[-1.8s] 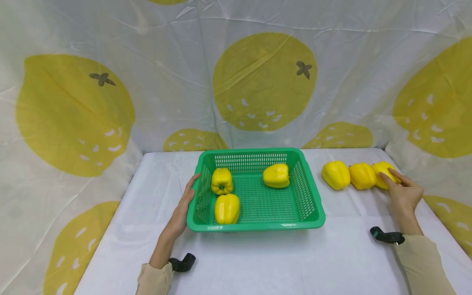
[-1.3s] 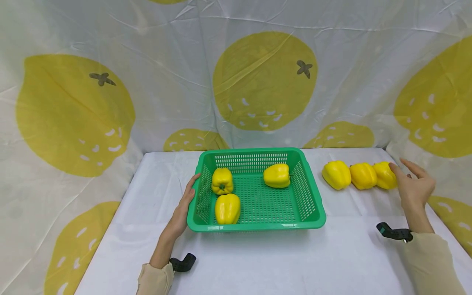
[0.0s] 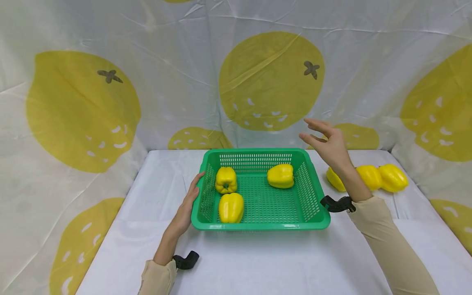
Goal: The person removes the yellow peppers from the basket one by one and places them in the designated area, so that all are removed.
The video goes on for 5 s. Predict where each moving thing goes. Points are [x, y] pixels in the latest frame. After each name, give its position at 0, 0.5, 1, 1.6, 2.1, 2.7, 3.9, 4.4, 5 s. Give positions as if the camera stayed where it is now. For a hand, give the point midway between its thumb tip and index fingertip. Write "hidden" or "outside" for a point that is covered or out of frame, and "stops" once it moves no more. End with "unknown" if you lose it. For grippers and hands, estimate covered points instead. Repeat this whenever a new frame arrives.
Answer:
yellow bell pepper: [281, 176] [281, 176] [281, 176] [281, 176] [280, 177] [278, 178] [266, 181] stops
right hand: [298, 127] [282, 135] [274, 144] [271, 161] [271, 172] [269, 175] [256, 179] [263, 172] [260, 175]

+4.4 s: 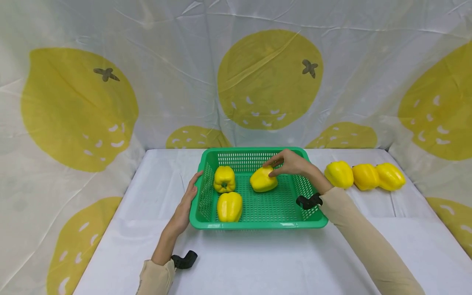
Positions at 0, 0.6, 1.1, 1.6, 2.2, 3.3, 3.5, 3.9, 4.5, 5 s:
yellow bell pepper: [264, 179] [262, 179] [262, 178] [259, 178] [256, 180] stops
right hand: [262, 171] [258, 174] [258, 173] [255, 173] [253, 175] [252, 171] [253, 171] [250, 174] [245, 173] [244, 174]

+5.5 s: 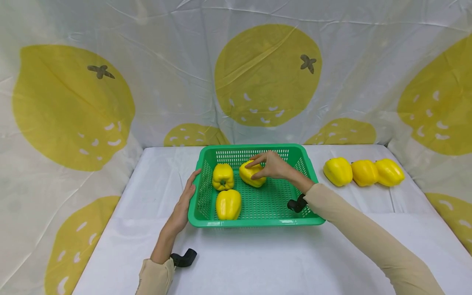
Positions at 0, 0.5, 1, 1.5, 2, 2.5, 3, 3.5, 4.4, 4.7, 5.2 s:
yellow bell pepper: [253, 174] [253, 174] [251, 176] [251, 175] [252, 175] [251, 172] [255, 164] [270, 153] [332, 155] [352, 164] [367, 178]
right hand: [244, 174] [244, 173] [244, 175] [242, 176] [240, 174] [240, 170] [245, 159] [262, 147] [329, 148] [348, 156] [363, 173]

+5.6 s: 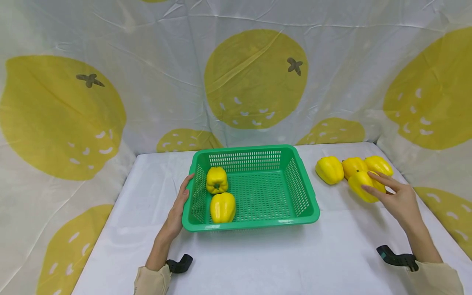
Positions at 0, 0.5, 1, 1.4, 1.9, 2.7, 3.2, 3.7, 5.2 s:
yellow bell pepper: [367, 187] [381, 193] [390, 194] stops
right hand: [363, 179] [378, 184] [388, 185] [393, 184] [393, 187] [379, 169] [332, 149] [287, 140] [222, 169]

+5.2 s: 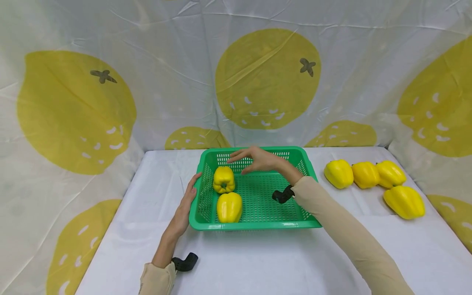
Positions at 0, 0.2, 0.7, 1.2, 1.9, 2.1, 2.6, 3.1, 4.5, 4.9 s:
right hand: [230, 169] [228, 171] [223, 178] [222, 179] [222, 180] [222, 180] [221, 182] [220, 184] [228, 178] [229, 178]

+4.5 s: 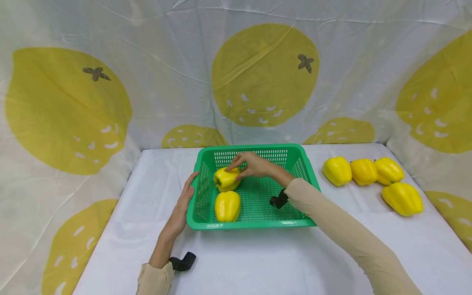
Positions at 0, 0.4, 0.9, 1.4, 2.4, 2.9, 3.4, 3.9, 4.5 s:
yellow bell pepper: [227, 179] [228, 179] [229, 179] [228, 180] [231, 172] [243, 160] [280, 141] [328, 146] [367, 174]
right hand: [226, 177] [227, 176] [226, 177] [225, 179] [225, 171] [237, 158] [274, 139] [326, 142] [364, 168]

